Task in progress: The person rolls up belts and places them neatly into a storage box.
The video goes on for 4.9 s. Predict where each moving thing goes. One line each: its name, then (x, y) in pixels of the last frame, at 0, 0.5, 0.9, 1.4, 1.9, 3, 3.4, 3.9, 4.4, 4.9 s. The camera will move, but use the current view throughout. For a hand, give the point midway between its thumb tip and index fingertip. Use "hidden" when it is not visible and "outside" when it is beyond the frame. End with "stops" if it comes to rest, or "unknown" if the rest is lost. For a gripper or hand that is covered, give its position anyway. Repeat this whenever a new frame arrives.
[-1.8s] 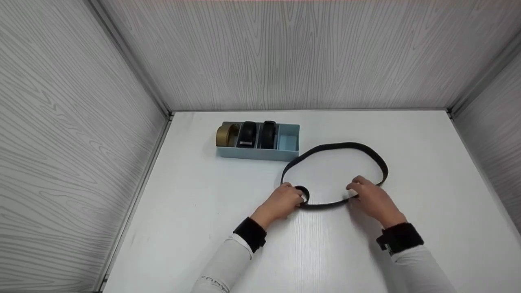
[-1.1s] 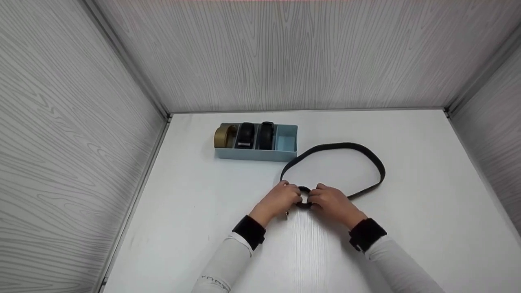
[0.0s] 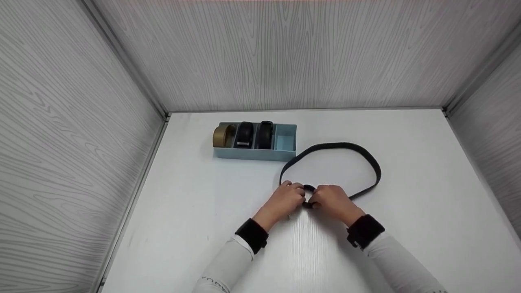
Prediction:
black belt with silver buckle: (330, 175) (328, 177) (328, 176) (326, 176) (324, 176) (322, 179) (320, 179) (320, 182) stops

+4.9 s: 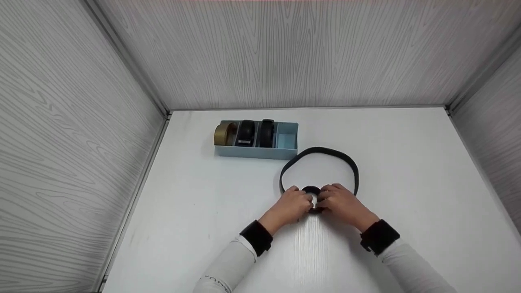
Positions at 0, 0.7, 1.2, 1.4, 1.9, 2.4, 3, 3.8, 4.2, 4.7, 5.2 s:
black belt with silver buckle: (318, 180) (317, 181) (316, 182) (315, 185) (313, 184) (311, 186) (310, 186) (310, 188) (311, 190) (320, 198) (335, 192)
left hand: (304, 203) (305, 204) (306, 204) (309, 206) (304, 204) (302, 209) (306, 205) (304, 208) stops
right hand: (315, 204) (315, 205) (317, 209) (318, 210) (321, 207) (319, 210) (319, 210) (320, 207) (320, 212) (326, 190) (358, 173)

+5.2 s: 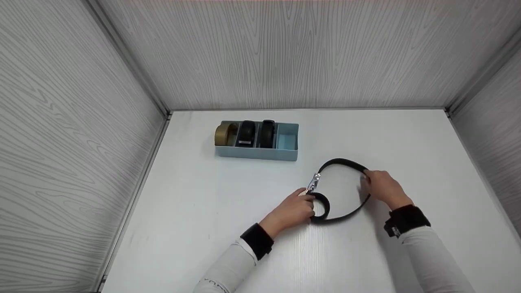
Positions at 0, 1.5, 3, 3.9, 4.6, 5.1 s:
black belt with silver buckle: (335, 193) (339, 180) (333, 177) (329, 177) (324, 178) (324, 179)
left hand: (305, 213) (297, 207) stops
right hand: (358, 175) (312, 201) (313, 199) (316, 202) (314, 204) (317, 197)

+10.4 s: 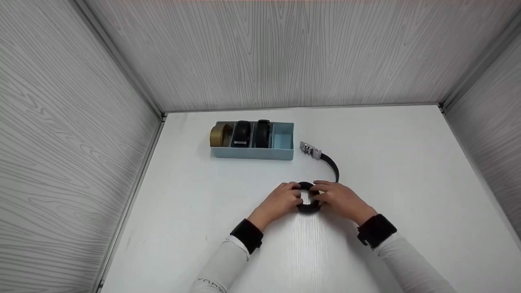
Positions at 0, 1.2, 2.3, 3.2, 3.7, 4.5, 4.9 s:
black belt with silver buckle: (315, 184) (309, 186) (308, 191) (309, 190) (311, 192) (309, 194) (306, 195)
right hand: (313, 200) (305, 201) (307, 201) (312, 195) (321, 186) (313, 196) (311, 199)

